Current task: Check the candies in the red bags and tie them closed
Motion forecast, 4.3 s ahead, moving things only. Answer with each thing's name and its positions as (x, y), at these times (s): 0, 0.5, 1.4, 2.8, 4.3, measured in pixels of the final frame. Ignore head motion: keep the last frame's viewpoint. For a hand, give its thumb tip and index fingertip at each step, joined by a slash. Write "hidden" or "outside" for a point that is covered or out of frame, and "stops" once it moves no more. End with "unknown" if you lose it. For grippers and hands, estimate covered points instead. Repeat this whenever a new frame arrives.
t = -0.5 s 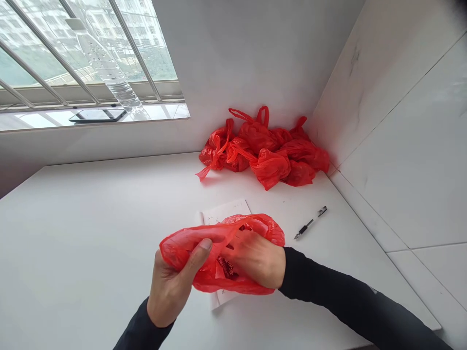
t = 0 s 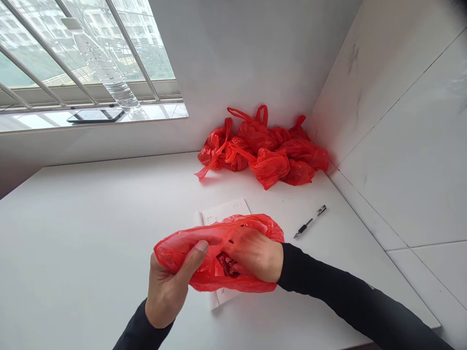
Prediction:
red plastic candy bag: (223, 257) (221, 257) (221, 251) (293, 292) (252, 292)
left hand: (207, 242)/(215, 241) (203, 240)/(209, 238) (197, 235)/(204, 236) (228, 216)/(222, 234) (232, 260)/(241, 260)

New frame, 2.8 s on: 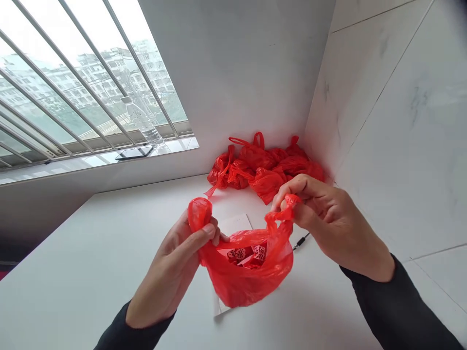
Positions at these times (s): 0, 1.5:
red plastic candy bag: (246, 267) (238, 284)
left hand: (214, 222)/(211, 235) (226, 261)/(231, 259)
right hand: (279, 207)/(279, 213) (230, 265)/(221, 233)

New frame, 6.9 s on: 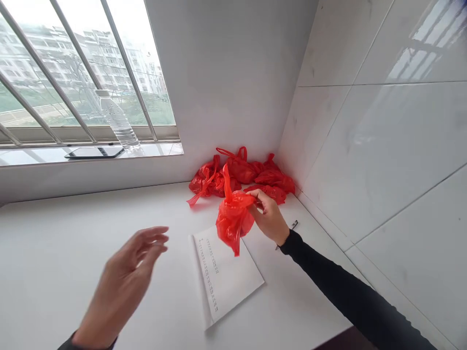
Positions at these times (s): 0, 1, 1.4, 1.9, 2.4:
red plastic candy bag: (234, 219) (232, 261) (220, 272) (222, 263) (220, 265)
right hand: (248, 205)/(243, 202) (246, 278)/(242, 261) (259, 258)/(253, 239) (270, 228)/(267, 227) (247, 256)/(243, 257)

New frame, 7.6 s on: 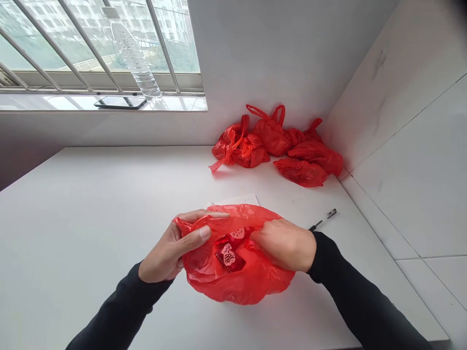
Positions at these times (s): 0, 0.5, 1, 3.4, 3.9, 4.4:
red plastic candy bag: (235, 257) (241, 273) (242, 261) hidden (322, 258) (313, 268)
right hand: (252, 250)/(259, 253) (248, 287)/(249, 301) (269, 250)/(273, 255) unknown

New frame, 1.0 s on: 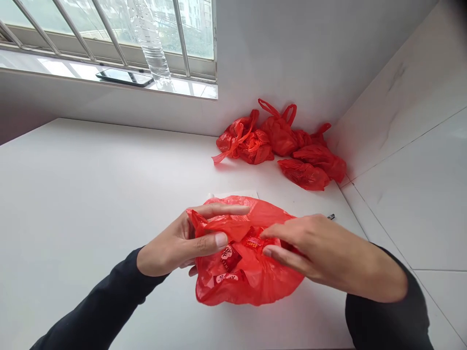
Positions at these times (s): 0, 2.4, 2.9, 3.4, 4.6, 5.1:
red plastic candy bag: (244, 255) hidden (343, 255) (338, 264) (281, 257) (267, 244)

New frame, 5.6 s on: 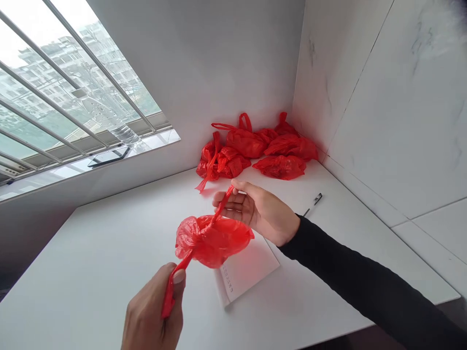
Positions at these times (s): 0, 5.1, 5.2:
red plastic bag with long handle: (209, 158) (165, 169) (173, 216)
right hand: (236, 181)/(239, 191) (162, 140)/(134, 110) (168, 180)/(129, 154)

